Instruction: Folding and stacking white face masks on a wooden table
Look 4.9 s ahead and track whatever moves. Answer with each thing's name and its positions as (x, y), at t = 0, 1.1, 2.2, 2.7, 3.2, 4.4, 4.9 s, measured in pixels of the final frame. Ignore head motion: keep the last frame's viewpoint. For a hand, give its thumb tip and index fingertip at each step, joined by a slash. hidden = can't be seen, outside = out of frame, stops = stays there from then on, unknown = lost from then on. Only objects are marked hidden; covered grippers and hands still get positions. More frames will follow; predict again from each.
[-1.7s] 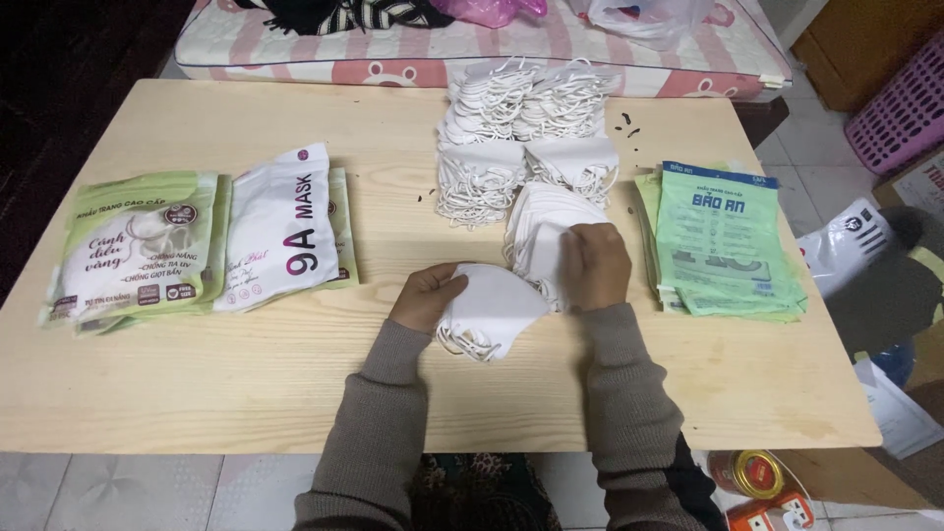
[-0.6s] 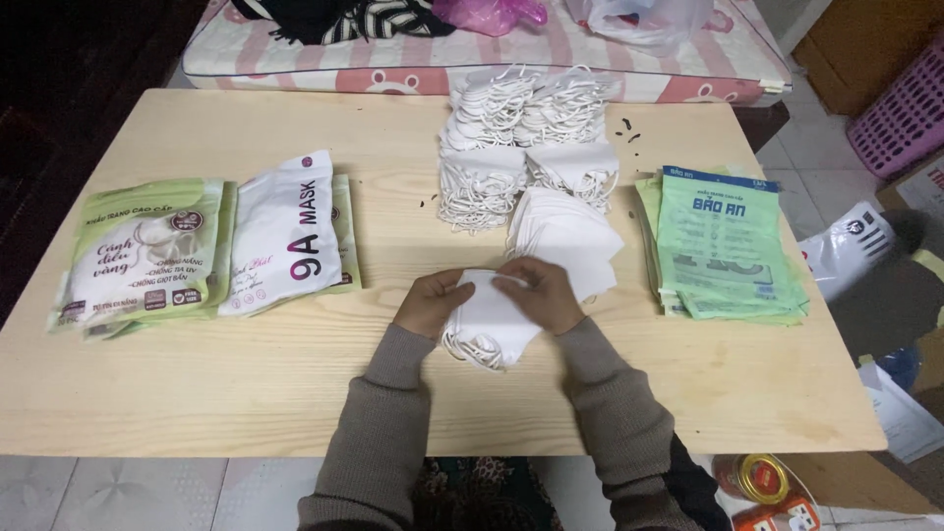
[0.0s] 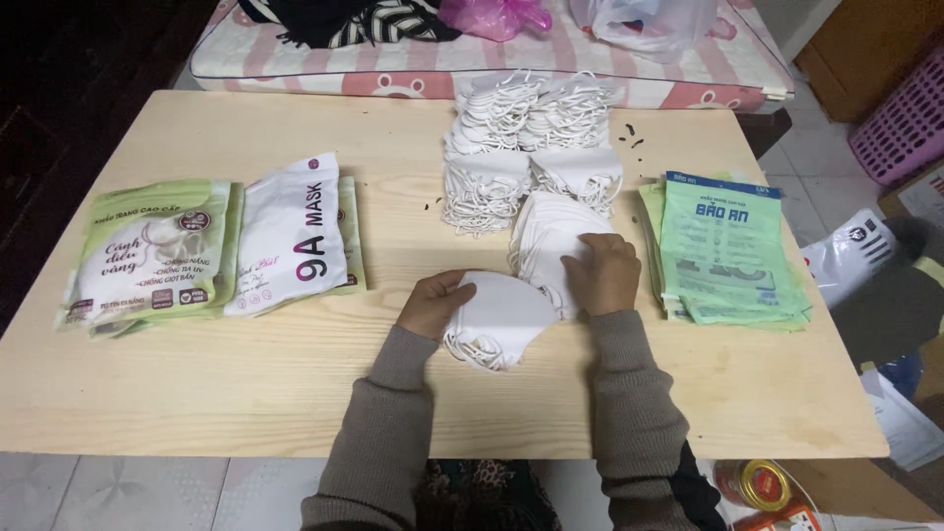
white face mask: (562, 263) (499, 316) (501, 316) (479, 312) hidden hidden hidden
white face mask: hidden (576, 252) (554, 270) (537, 309) (500, 316) (493, 312) hidden
white face mask: hidden hidden hidden (578, 243) (578, 243) (557, 296) (505, 314)
right hand: (569, 256)/(583, 238) (501, 288)/(505, 274) (572, 251)/(574, 245) (537, 274)/(538, 256) (502, 284)/(507, 274) (559, 258)/(560, 249) (509, 286)/(512, 273)

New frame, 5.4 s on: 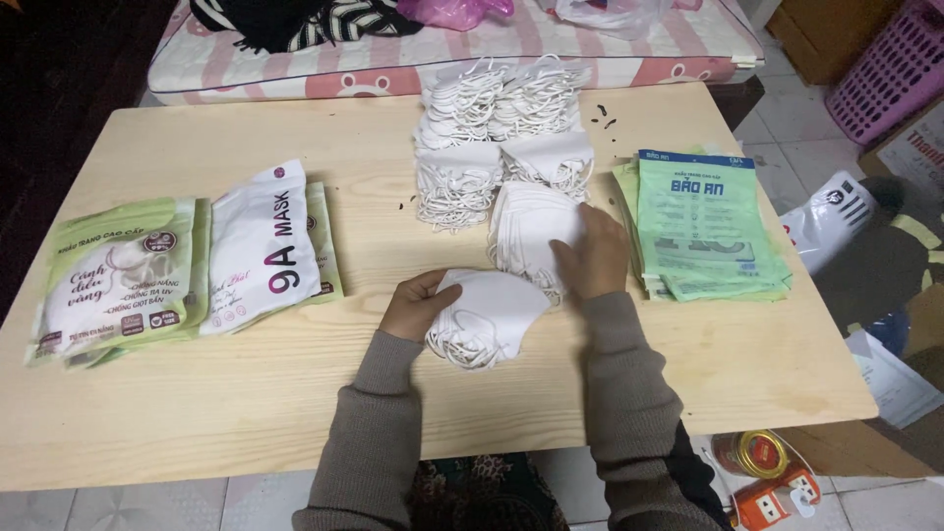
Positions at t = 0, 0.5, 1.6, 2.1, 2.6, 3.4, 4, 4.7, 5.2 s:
stack of folded white masks: (481, 317) (480, 315) (475, 314) (478, 314) (478, 313) (479, 308) (455, 285) (453, 291) (461, 283)
white face mask: (549, 237) (549, 243) (484, 305) (486, 305) (486, 305) hidden hidden hidden hidden
white face mask: hidden hidden (548, 232) (548, 232) (547, 243) (484, 300) (459, 275) hidden hidden
left hand: (464, 286)/(464, 271) (462, 284)/(461, 269) (457, 282)/(456, 272) (457, 283)/(456, 270) (458, 283)/(457, 270) (453, 280)/(456, 270) (426, 269)/(415, 254) (377, 253)/(424, 247) (409, 243)/(440, 255)
right hand: (556, 243)/(580, 205) (568, 230)/(573, 226) (507, 262)/(507, 260) (556, 246)/(580, 211) (572, 230)/(573, 230) (508, 273)/(510, 267) (508, 269)/(493, 235) (461, 328)/(464, 269) (458, 316)/(464, 267)

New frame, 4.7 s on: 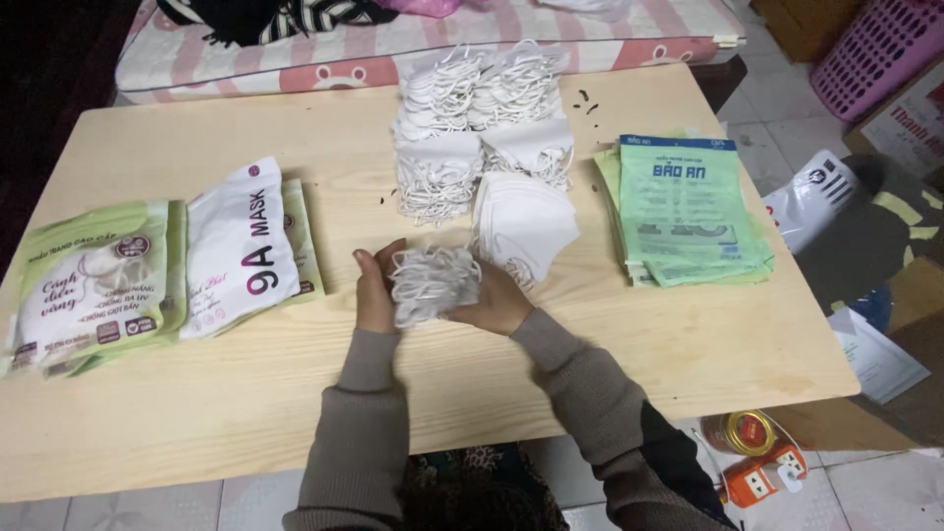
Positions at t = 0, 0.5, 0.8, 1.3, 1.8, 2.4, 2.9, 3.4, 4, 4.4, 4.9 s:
stack of folded white masks: (435, 283) (442, 275) (444, 280) (447, 287) (457, 297) (439, 283) (432, 306) stops
left hand: (354, 248)/(405, 239) (386, 237)/(421, 247) (382, 254)/(414, 255) (430, 256)/(443, 255) (441, 286)/(445, 262) (387, 245)/(399, 228) (390, 243)/(423, 252) (388, 244)/(422, 269) (396, 241)/(421, 269) (401, 241)/(435, 263) (402, 246)/(428, 260)
right hand: (444, 320)/(446, 261) (440, 308)/(446, 259) (446, 305)/(447, 267) (460, 304)/(446, 264) (472, 271)/(504, 201) (445, 291)/(458, 267) (448, 294)/(445, 281) (447, 289)/(440, 265) (452, 290)/(436, 277) (454, 287)/(445, 260) (441, 301)/(433, 277)

